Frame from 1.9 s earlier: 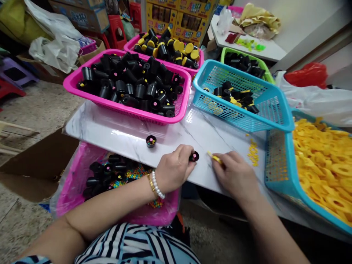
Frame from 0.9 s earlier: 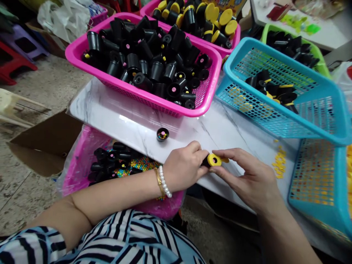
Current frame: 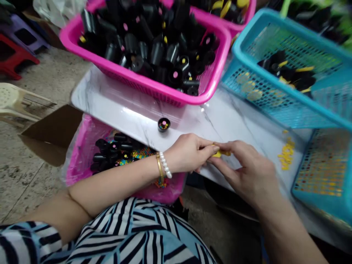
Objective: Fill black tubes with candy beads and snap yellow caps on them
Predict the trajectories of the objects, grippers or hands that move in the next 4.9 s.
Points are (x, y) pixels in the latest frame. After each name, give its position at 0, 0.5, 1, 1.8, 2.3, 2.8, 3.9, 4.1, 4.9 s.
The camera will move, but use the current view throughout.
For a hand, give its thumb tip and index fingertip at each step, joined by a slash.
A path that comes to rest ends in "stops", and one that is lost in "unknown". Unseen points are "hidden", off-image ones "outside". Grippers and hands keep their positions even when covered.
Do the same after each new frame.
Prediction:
black tube with pink center: (163, 125) (163, 125) (163, 125) (162, 126) (208, 148) (204, 148) (206, 150) stops
yellow plastic cap: hidden hidden hidden hidden hidden (309, 189) (210, 150) stops
left hand: (217, 150)/(219, 163) (216, 146)/(210, 163) (208, 163)/(216, 164) (169, 135)/(168, 118) (208, 157)/(212, 146) (212, 159)/(209, 147) (211, 155)/(206, 149) (211, 157)/(207, 156) (216, 159)/(215, 153)
right hand: (211, 158)/(213, 150) (220, 153)/(219, 150) (214, 153)/(212, 147) outside/(346, 61) (349, 201)/(351, 196) (286, 185)/(277, 166) (208, 146)/(210, 145) (207, 147)/(211, 148) (227, 155)/(221, 152)

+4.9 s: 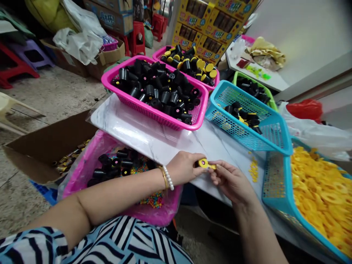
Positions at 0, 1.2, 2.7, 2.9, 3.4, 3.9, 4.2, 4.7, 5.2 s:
black tube with yellow center: hidden hidden (139, 198) (141, 196) (143, 193) (141, 195) (165, 165) (179, 141) (179, 141)
black tube with pink center: hidden hidden (136, 177) (136, 180) (136, 183) (135, 181) (134, 180) (138, 180) (144, 185)
left hand: (207, 170)/(206, 166) (138, 169)/(143, 161) (133, 183)/(139, 173) (134, 186)/(139, 176) (134, 187)/(139, 179) (131, 187)/(138, 177) (131, 185)/(139, 177) (136, 186)/(136, 176) (134, 171)/(140, 163)
right hand: (214, 165)/(210, 165) (240, 122)/(251, 111) (140, 205)/(136, 195) (141, 202)/(140, 192) (145, 196)/(140, 190) (142, 200)/(142, 190) (165, 170)/(166, 161) (151, 176)/(156, 161) (143, 186)/(140, 175)

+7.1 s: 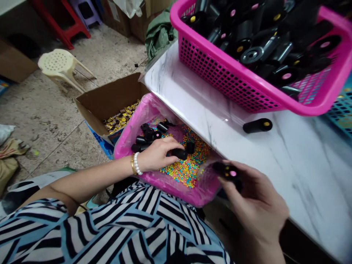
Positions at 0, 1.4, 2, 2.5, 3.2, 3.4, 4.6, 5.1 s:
black tube with pink center: (178, 153) (189, 169) (226, 163) (278, 155) stops
black tube with yellow center: hidden hidden (178, 160) (180, 170) (188, 164) (181, 168) (189, 174) (228, 170)
black tube with yellow center: hidden hidden hidden hidden (175, 169) (175, 153) (174, 156) (179, 160)
left hand: (179, 158)/(185, 151) (176, 152)/(177, 145) (176, 164)/(180, 159) (185, 172)/(178, 166) (173, 174)/(174, 167) (172, 158)/(175, 153) (171, 159)/(178, 155) (179, 166)/(181, 159)

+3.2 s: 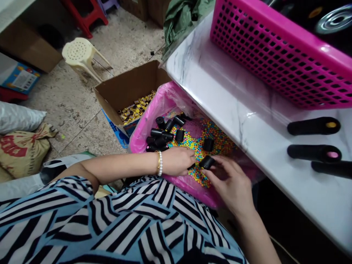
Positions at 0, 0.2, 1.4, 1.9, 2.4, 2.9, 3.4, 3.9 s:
black tube with yellow center: (207, 163) (198, 166) (208, 173) (260, 176) outside stops
black tube with yellow center: (191, 166) (193, 150) (191, 152) (196, 156) (202, 163) (193, 172) (205, 174) (301, 191)
left hand: (188, 170)/(189, 163) (189, 154)/(192, 149) (187, 155)/(195, 151) (197, 163)/(199, 156) (205, 175)/(206, 161) (189, 150)/(187, 144) (196, 162)/(200, 154) (200, 164)/(206, 158)
right hand: (205, 168)/(210, 158) (196, 170)/(196, 160) (215, 175)/(205, 164) unknown

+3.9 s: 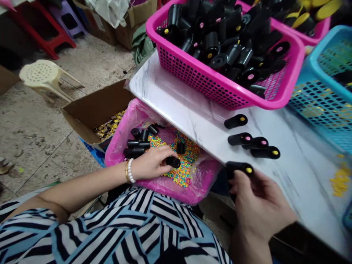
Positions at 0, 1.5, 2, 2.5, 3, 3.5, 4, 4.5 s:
black tube with yellow center: (240, 169) (249, 155) stops
black tube with pink center: (173, 162) (164, 172) (170, 165) (174, 164) (181, 166) (209, 130) stops
left hand: (173, 166)/(178, 160) (166, 157)/(167, 155) (172, 174)/(171, 163) (167, 167)/(167, 159) (156, 152)/(154, 151) (152, 149)/(152, 146) (169, 164)/(168, 151) (149, 168)/(150, 169)
right hand: (233, 169)/(244, 164) (160, 178)/(159, 168) (172, 174)/(174, 158) (178, 169)/(172, 161) (180, 171)/(183, 162) (206, 135)/(224, 132) (166, 169)/(165, 156) (167, 172)/(168, 166)

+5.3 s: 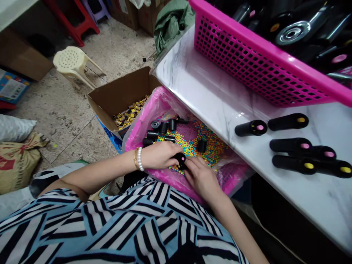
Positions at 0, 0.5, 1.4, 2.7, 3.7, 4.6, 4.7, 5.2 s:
black tube with yellow center: (186, 168) (192, 169) (183, 168) (260, 145) (248, 146) (203, 163) (197, 162) (187, 166)
black tube with pink center: (180, 158) (184, 157) (180, 150) (183, 158) (205, 160) (189, 162) (186, 163) (182, 166)
left hand: (178, 161)/(181, 156) (184, 162)/(188, 155) (180, 156)/(185, 147) (183, 163)/(188, 156) (203, 166)/(205, 157) (191, 169)/(194, 163) (186, 169)/(189, 164) (182, 171)/(184, 163)
right hand: (188, 169)/(182, 161) (193, 172)/(191, 163) (186, 169)/(181, 163) (251, 146)/(266, 152) (236, 151)/(251, 159) (199, 170)/(210, 146) (198, 169)/(199, 150) (187, 169)/(183, 157)

